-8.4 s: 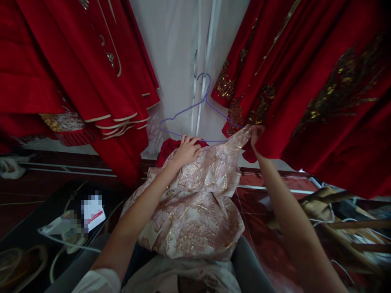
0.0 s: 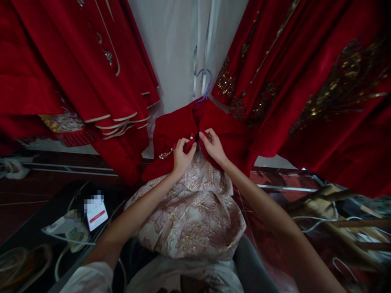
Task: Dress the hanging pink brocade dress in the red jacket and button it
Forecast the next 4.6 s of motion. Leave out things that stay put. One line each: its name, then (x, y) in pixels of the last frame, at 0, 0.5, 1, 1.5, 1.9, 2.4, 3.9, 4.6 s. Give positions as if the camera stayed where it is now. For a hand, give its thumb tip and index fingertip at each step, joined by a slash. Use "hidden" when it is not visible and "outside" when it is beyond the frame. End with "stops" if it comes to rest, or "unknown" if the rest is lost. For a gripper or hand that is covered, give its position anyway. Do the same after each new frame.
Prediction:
red jacket: (199, 134) (199, 135) (200, 135) (200, 135) (200, 135) (201, 135) (197, 149) (195, 150)
left hand: (194, 144)/(191, 144) (196, 145)/(195, 141) (199, 144)/(198, 141) (199, 144)/(199, 145) (189, 153)/(194, 144) (161, 160)/(162, 158) (172, 144)/(172, 142) (175, 145)/(174, 143)
right hand: (200, 134)/(203, 137) (201, 140)/(201, 136) (202, 139)/(201, 135) (201, 141)/(200, 134) (211, 163)/(209, 139) (242, 161)/(239, 158) (195, 152)/(199, 148) (178, 143)/(179, 140)

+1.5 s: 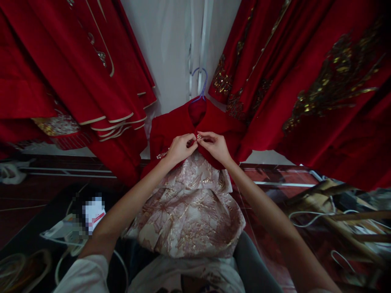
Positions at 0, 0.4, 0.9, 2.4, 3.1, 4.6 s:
red jacket: (197, 134) (197, 134) (198, 134) (195, 148) (192, 149) (193, 151)
left hand: (196, 143)/(197, 144) (187, 153)/(192, 144) (159, 160)/(160, 158) (169, 144)/(170, 142) (173, 145)/(171, 143) (174, 173)/(173, 171)
right hand: (198, 140)/(198, 133) (209, 162)/(207, 138) (240, 159)/(237, 156) (192, 152)/(197, 147) (175, 143)/(176, 140) (189, 174)/(190, 169)

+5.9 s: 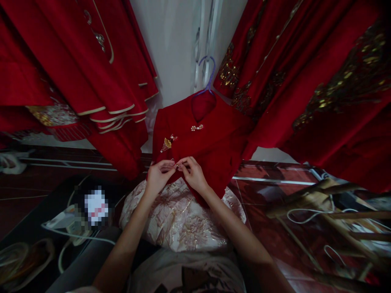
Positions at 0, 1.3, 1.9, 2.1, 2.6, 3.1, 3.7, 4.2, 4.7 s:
red jacket: (197, 146) (196, 146) (196, 145) (196, 146) (197, 146) (197, 147) (198, 150) (208, 116) (205, 115)
left hand: (176, 168)/(175, 164) (177, 166)/(175, 164) (173, 144)/(174, 136) (173, 139)/(176, 137) (179, 137)/(180, 136) (201, 130)/(201, 128) (200, 128)/(202, 127) (185, 113)/(182, 116) (181, 113)/(177, 114)
right hand: (182, 165)/(178, 164) (199, 153)/(197, 152) (203, 152)/(201, 151) (203, 153)/(200, 151) (203, 153)/(200, 152) (206, 152)/(202, 150) (192, 106)/(201, 103) (227, 109)/(228, 112) (237, 108)/(241, 121)

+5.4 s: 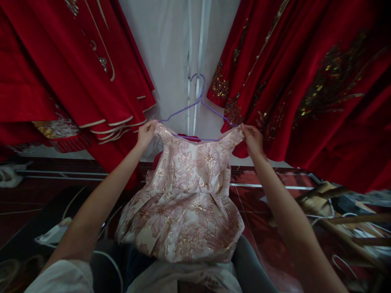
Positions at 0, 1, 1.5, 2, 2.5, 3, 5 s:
red jacket: (188, 138) (188, 138) (188, 138) (188, 138) (188, 138) (188, 138) (151, 155)
left hand: (158, 120)/(161, 121) (199, 156)/(199, 158) (201, 156)/(202, 157) (203, 155)/(204, 154) (165, 135)/(166, 134) (154, 137)/(151, 136) (165, 141)/(163, 140)
right hand: (242, 125)/(242, 126) (242, 131)/(240, 132) (253, 137)/(250, 139) (231, 120)/(231, 123) (233, 116)/(235, 126) (234, 115)/(235, 125) (231, 117)/(234, 128)

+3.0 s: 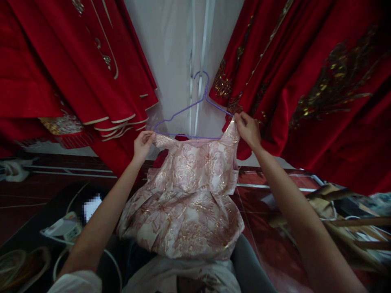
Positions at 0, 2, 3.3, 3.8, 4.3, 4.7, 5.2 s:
red jacket: (181, 138) (152, 153) (180, 127) (190, 126) (196, 126) stops
left hand: (155, 135)/(153, 134) (166, 139)/(165, 138) (181, 113)/(182, 116) (179, 114)/(179, 117) (181, 116)/(181, 118) (185, 119)/(184, 117) (185, 122)/(183, 118)
right hand: (236, 114)/(237, 124) (233, 116)/(236, 127) (202, 127)/(206, 129) (215, 122)/(215, 117) (238, 119)/(238, 118) (251, 118)/(248, 116) (207, 129)/(209, 126)

